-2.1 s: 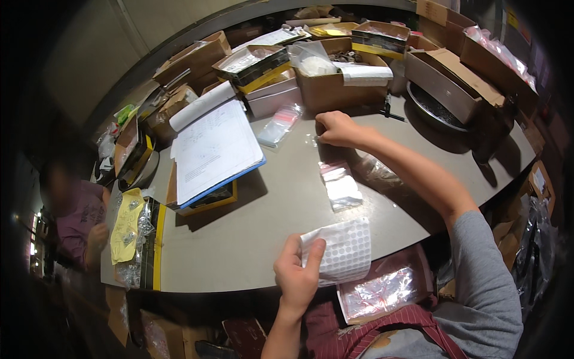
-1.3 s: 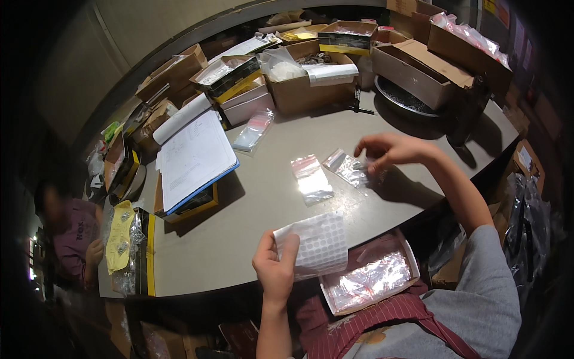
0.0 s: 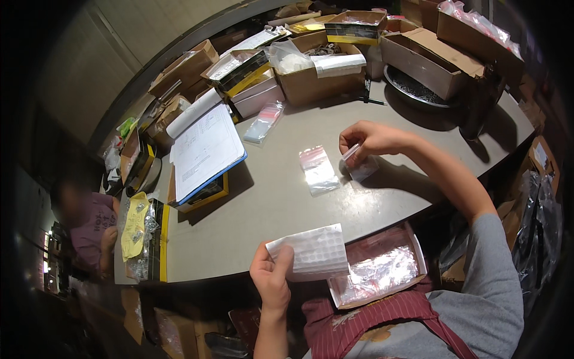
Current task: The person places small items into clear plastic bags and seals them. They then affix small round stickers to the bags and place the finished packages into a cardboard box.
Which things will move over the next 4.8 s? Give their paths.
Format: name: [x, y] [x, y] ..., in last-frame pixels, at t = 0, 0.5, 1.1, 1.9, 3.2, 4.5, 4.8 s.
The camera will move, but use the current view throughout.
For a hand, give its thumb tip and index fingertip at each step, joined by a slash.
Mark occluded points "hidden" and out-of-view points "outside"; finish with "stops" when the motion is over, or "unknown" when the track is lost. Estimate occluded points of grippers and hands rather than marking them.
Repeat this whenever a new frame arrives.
sheet of round stickers: [309, 252] [328, 250] [331, 235] [336, 228] [319, 233] [342, 249] [338, 244]
small clear zip bag: [358, 162] [352, 141] stops
small clear zip bag: [356, 160] [356, 160] [356, 160] [356, 160] [364, 161] [378, 156] [378, 156]
left hand: [287, 247]/[286, 242] [308, 240]/[306, 235] [313, 229]/[308, 221] [320, 219]/[316, 217] [296, 224]/[299, 217] [322, 237]/[320, 232] [318, 228]/[316, 225]
right hand: [347, 164]/[348, 160] [347, 141]/[348, 151] [373, 142]/[357, 122] [368, 203]/[364, 191] [368, 163]/[373, 155] [351, 230]/[345, 226] [353, 216]/[341, 202]

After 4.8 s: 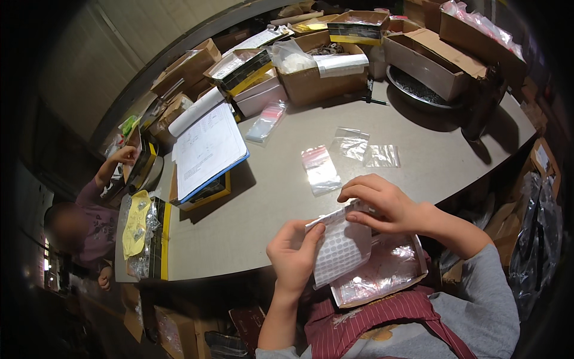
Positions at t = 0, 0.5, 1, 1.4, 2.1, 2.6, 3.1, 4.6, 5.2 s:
sheet of round stickers: [341, 244] [349, 247] [342, 239] [342, 242] [339, 236] [337, 235] [326, 232] [323, 249] [320, 242]
left hand: [321, 227]/[318, 225] [319, 238]/[326, 224] [324, 225]/[319, 223] [323, 223]/[318, 226] [316, 218]/[313, 218] [315, 219]/[312, 214] [296, 221]/[296, 215] [290, 223]/[294, 226] [291, 220]/[295, 227]
right hand: [356, 216]/[344, 202] [358, 225]/[346, 214] [355, 221]/[340, 206] [351, 216]/[342, 208] [347, 138]/[349, 133] [358, 143]/[358, 133] [354, 154]/[342, 139] [348, 221]/[342, 213] [328, 153]/[344, 140]

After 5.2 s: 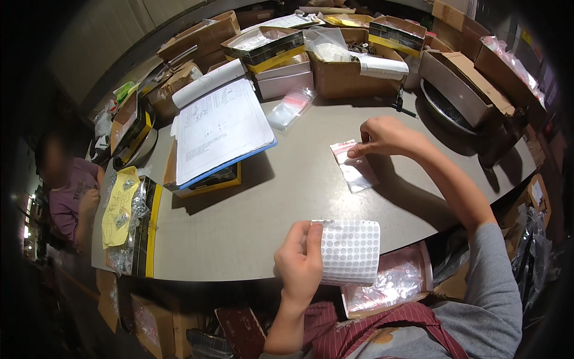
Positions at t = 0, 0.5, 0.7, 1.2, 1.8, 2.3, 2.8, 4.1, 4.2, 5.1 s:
small clear zip bag: [353, 164] [379, 179] [379, 182] [391, 161] [391, 161] [391, 161] [391, 161] [380, 182] [379, 183] [388, 177]
small clear zip bag: hidden [376, 160] [383, 157] [421, 162] [419, 158] [423, 185] [420, 188] hidden hidden hidden
right hand: [354, 155]/[371, 144] [381, 163]/[385, 162] [386, 158]/[397, 163] [417, 155]/[415, 146] [426, 162]/[414, 149] [429, 178]/[424, 172] [422, 185]/[423, 174] [386, 175]/[389, 167] [386, 173]/[389, 166] [396, 188]/[396, 178]

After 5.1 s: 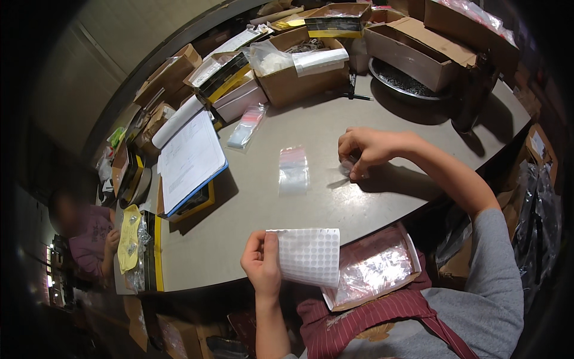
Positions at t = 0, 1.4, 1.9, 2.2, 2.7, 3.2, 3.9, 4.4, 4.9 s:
sheet of round stickers: [305, 257] [328, 241] [304, 244] stops
small clear zip bag: [346, 169] [324, 147] [324, 147] [324, 147] [324, 147] [324, 147] [324, 147] [320, 149] [316, 152]
small clear zip bag: hidden [362, 168] [354, 175] [354, 164] [355, 143] stops
small clear zip bag: hidden hidden hidden hidden [313, 184] [299, 185] stops
left hand: [271, 234]/[276, 236] [296, 228]/[297, 231] [269, 229]/[272, 234] [269, 229]/[271, 234] [272, 233]/[273, 236] [269, 231]/[271, 239] [272, 232]/[273, 235] stops
right hand: [354, 179]/[355, 167] [356, 216]/[345, 205] [368, 170]/[367, 162] [320, 157]/[331, 146] [321, 166]/[318, 161] [330, 213]/[317, 200] [335, 209]/[322, 202] [311, 177]/[305, 158] [329, 165]/[333, 153]

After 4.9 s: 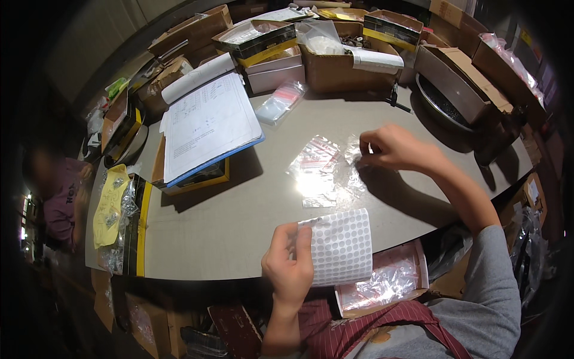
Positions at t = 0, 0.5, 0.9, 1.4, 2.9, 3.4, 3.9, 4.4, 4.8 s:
sheet of round stickers: [335, 247] [333, 247] [334, 247] [338, 251] [340, 251] [370, 274] [376, 272] [379, 266] [366, 249]
small clear zip bag: [353, 149] [380, 125] stops
small clear zip bag: [352, 182] [357, 184] [363, 164] [390, 145] stops
small clear zip bag: hidden hidden hidden hidden [321, 175] [362, 185] [374, 201] [372, 197] [385, 165]
left hand: [306, 228]/[302, 232] [302, 229]/[299, 232] [301, 233]/[295, 232] [305, 231]/[303, 232] [307, 233]/[307, 237] [365, 240]/[359, 236] [377, 240]/[369, 236] [367, 235]/[364, 229] [338, 224]/[335, 223]
right hand: [366, 166]/[370, 155] [372, 179]/[369, 172] [376, 167]/[372, 149] [354, 210]/[339, 198] [331, 163]/[336, 166] [372, 180]/[364, 173] [372, 175]/[392, 169] [379, 190]/[379, 175] [365, 221]/[352, 206]

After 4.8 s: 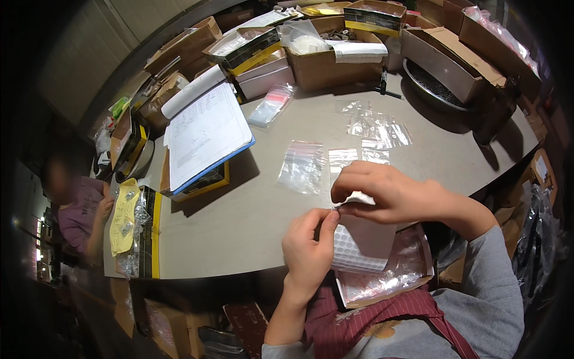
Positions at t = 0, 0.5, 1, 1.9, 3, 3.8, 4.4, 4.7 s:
sheet of round stickers: [361, 238] [331, 245] [339, 263] [340, 264] [323, 247] [343, 249] stops
small clear zip bag: [343, 162] [343, 162] [325, 184] [331, 162] [309, 122] stops
left hand: [332, 215]/[330, 214] [298, 216]/[299, 218] [326, 225]/[325, 220] [326, 225]/[323, 224] [304, 251]/[307, 241] [325, 239]/[321, 249] [328, 241]/[320, 247] [321, 242]/[318, 245]
right hand: [358, 211]/[344, 196] [334, 188]/[325, 178] [331, 185]/[333, 179] [349, 154]/[342, 149] [351, 243]/[332, 221] [346, 204]/[341, 197] [328, 181]/[333, 172] [331, 176]/[337, 164]

